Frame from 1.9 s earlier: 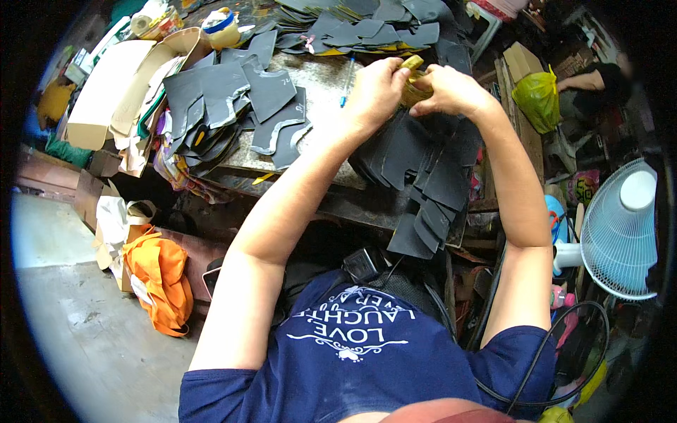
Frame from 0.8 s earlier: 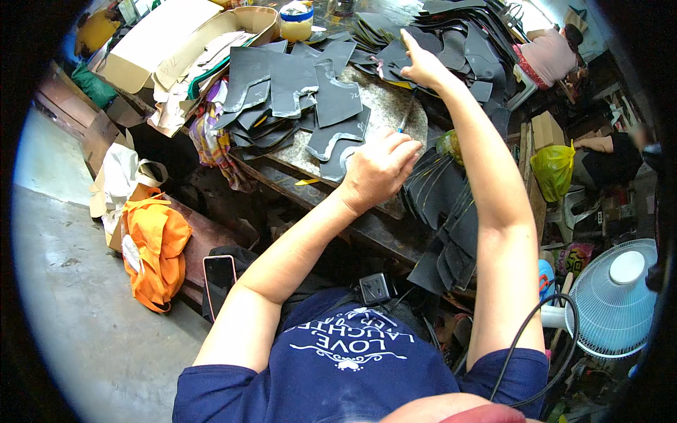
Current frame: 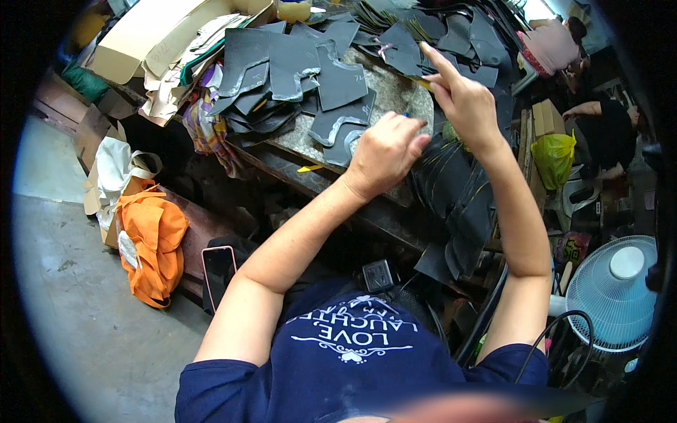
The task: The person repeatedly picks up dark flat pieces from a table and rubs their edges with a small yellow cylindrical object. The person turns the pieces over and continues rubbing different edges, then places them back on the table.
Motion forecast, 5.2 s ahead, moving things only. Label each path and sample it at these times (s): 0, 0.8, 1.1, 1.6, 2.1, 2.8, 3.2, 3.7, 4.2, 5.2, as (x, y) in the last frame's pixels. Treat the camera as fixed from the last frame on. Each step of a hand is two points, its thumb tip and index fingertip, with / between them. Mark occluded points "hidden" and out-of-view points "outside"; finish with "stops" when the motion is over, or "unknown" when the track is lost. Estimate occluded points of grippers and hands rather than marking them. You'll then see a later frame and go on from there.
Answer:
dark notched piece marked 5: hidden (407, 127) (408, 143) (417, 160) (468, 189) hidden hidden hidden hidden hidden
dark notched piece with yellow back: hidden hidden hidden hidden hidden hidden hidden hidden (405, 44) (443, 43)
pink tie strip: (384, 50) (384, 50) (384, 50) (384, 50) (384, 50) (384, 50) (384, 50) (384, 50) (388, 63) (395, 89)
left hand: (426, 138)/(421, 123) (397, 132)/(397, 124) (392, 152)/(397, 134) (397, 161)/(404, 148) (445, 224)/(447, 196) (385, 161)/(357, 101) (395, 172)/(376, 119) (417, 158)/(420, 124) (382, 78)/(392, 41) (383, 66)/(383, 54)
right hand: (432, 82)/(426, 43) (415, 190)/(423, 154) (470, 161)/(494, 125) (463, 159)/(484, 123) (496, 176)/(533, 148) (470, 174)/(501, 137) (411, 73)/(426, 28) (432, 60)/(423, 26) (432, 67)/(436, 28) (475, 54)/(500, 29)

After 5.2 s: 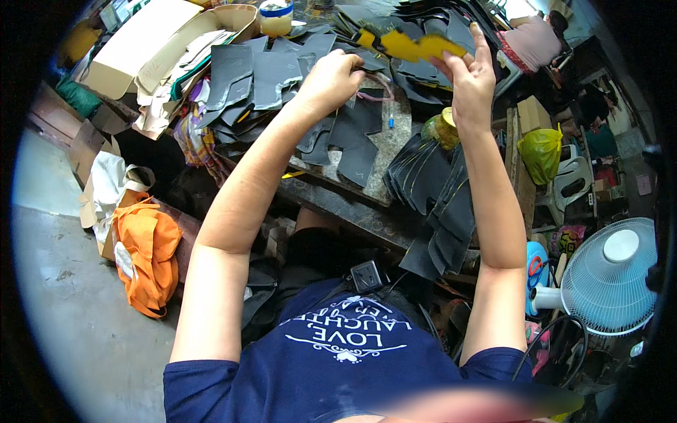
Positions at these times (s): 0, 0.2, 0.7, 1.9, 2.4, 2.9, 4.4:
dark notched piece with yellow back: (415, 47) (383, 75) (391, 104) (356, 189) stops
dark curved piece with whitish glued edge: hidden (358, 50) (366, 55) (343, 66) (348, 107) (345, 108) (364, 130)
left hand: (359, 74)/(360, 62) (379, 79)/(376, 76) (376, 69)/(381, 71) (340, 71)/(340, 71) (344, 119)/(349, 113) (345, 110)/(344, 110) (368, 164)/(365, 147)
right hand: (445, 54)/(469, 28) (417, 106)/(440, 61) (418, 146)/(440, 99) (368, 176)/(366, 123) (387, 110)/(399, 59) (387, 107)/(389, 66) (443, 50)/(463, 15)

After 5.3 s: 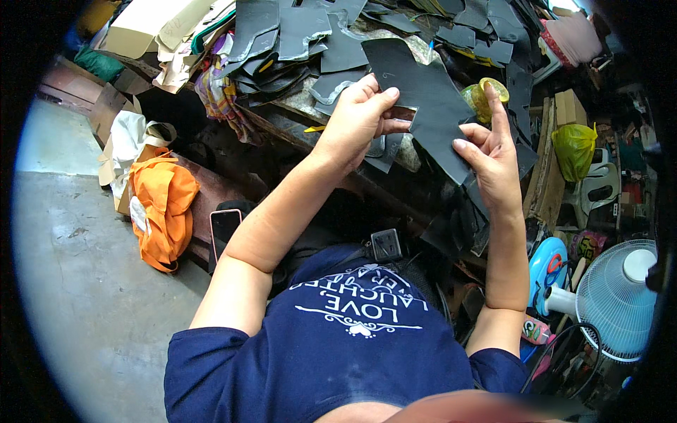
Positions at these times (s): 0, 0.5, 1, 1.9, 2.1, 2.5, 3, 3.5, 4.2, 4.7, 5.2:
dark notched flat piece: hidden hidden hidden (379, 100) (379, 100) (382, 79) (345, 51) (363, 62) (358, 65) stops
dark notched piece marked 5: (425, 100) (431, 118) (431, 131) (456, 159) (482, 157) (502, 175) stops
dark curved flat piece: hidden hidden hidden hidden hidden hidden hidden (432, 11) (448, 139) stops
left hand: (395, 89)/(404, 85) (370, 81)/(368, 59) (382, 126)/(386, 97) (402, 195)/(405, 159) (399, 165)/(398, 129) (371, 90)/(362, 51) (337, 62)/(325, 31) (354, 67)/(341, 39) (400, 64)/(398, 32) (499, 108)/(492, 86) (499, 75)/(481, 63)
right hand: (454, 144)/(481, 90) (467, 147)/(487, 94) (505, 124)/(501, 87) (495, 141)/(524, 104) (521, 135)/(550, 104) (463, 83)/(487, 47) (408, 36)/outside (469, 32)/outside (514, 153)/(524, 120) (492, 111)/(524, 83) (477, 109)/(488, 90)

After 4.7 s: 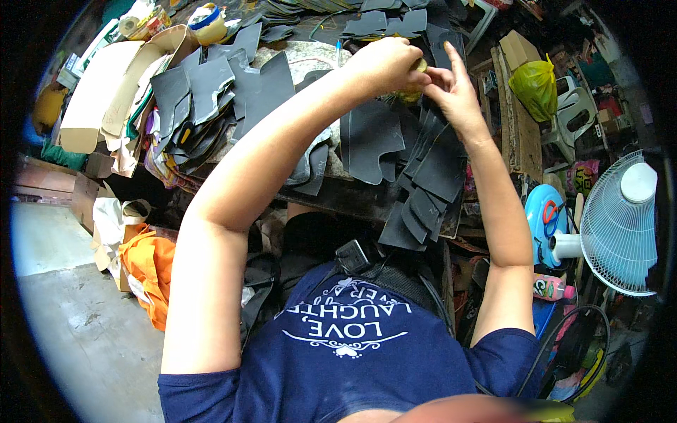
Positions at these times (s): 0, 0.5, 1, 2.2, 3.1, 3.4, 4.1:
yellow glue jar lid: (419, 66) (406, 62) (415, 64) (403, 67) stops
dark curved flat piece: (371, 137) (371, 137) (371, 137) (335, 142) (324, 129) (330, 126) (290, 87)
left hand: (426, 80)/(413, 60) (413, 46)/(394, 42) (419, 51)/(405, 50) (324, 163)/(338, 157) (324, 147)/(328, 138) (321, 141)/(329, 127) (294, 110)/(294, 92)
right hand: (420, 86)/(445, 44) (404, 91)/(411, 66) (419, 97)/(432, 72) (395, 133)/(399, 86) (387, 171)/(365, 157) (387, 176)/(359, 157) (380, 175)/(361, 157)

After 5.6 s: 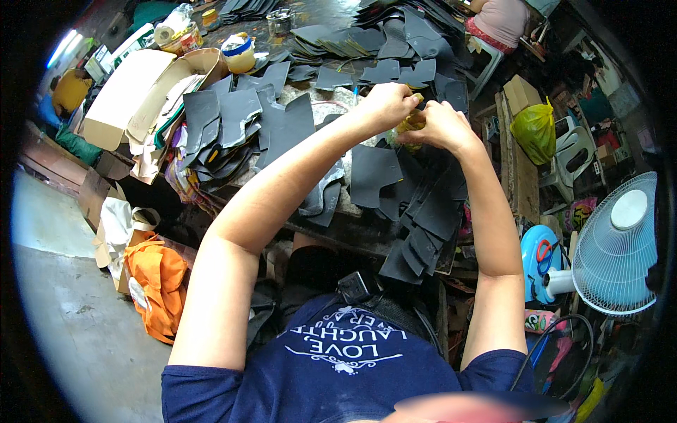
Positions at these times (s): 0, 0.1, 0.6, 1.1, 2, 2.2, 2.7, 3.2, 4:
yellow glue jar lid: (417, 98) (416, 99) (421, 115) (411, 116) stops
dark curved flat piece: (373, 173) (373, 173) (373, 173) (367, 176) (352, 160) (354, 162) (355, 156) (345, 146) (334, 138)
left hand: (419, 99)/(409, 100) (419, 98)/(409, 98) (421, 109)/(413, 104) (337, 166)/(334, 168) (347, 170)/(350, 164) (350, 172)/(354, 165) (347, 168)/(354, 156) (339, 155)/(341, 147) (329, 150)/(331, 135)
right hand: (402, 143)/(415, 123) (401, 148)/(416, 128) (422, 156)/(434, 136) (366, 213)/(358, 157) (400, 188)/(392, 156) (394, 193)/(383, 163) (396, 194)/(377, 176) (388, 210)/(368, 194) (389, 218)/(373, 204)

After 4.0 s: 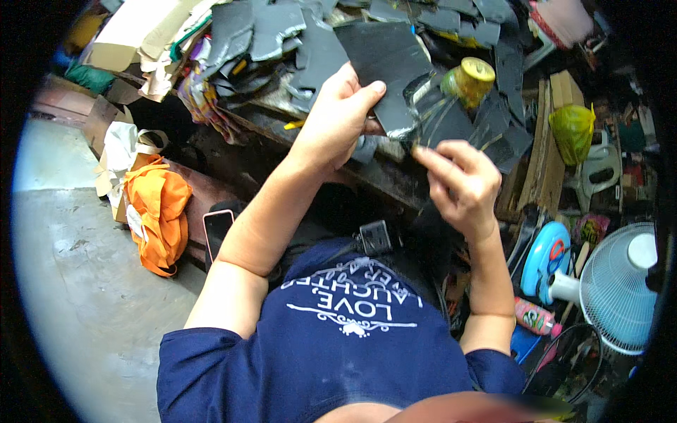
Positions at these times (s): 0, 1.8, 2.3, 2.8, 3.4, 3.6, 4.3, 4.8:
yellow glue jar lid: (477, 70) (481, 56) (483, 83) (480, 71) stops
dark notched flat piece: (319, 51) (319, 51) (319, 51) (341, 69) (340, 53) (338, 58) (423, 129) (482, 152)
dark curved flat piece: (387, 70) (276, 26) stops
dark notched piece with white number: hidden hidden hidden hidden hidden hidden (320, 37) (337, 35)
left hand: (385, 80)/(387, 65) (486, 60)/(472, 50) (497, 78)/(486, 63) (338, 65)/(308, 59) (319, 52)/(308, 33) (309, 52)/(302, 32) (384, 142)/(390, 103) (326, 55)/(311, 25)
right hand: (434, 171)/(422, 151) (469, 101)/(483, 79) (485, 114)/(500, 94) (476, 108)/(480, 78) (430, 117)/(441, 70) (436, 109)/(462, 60) (484, 109)/(533, 87) (502, 84)/(544, 57)

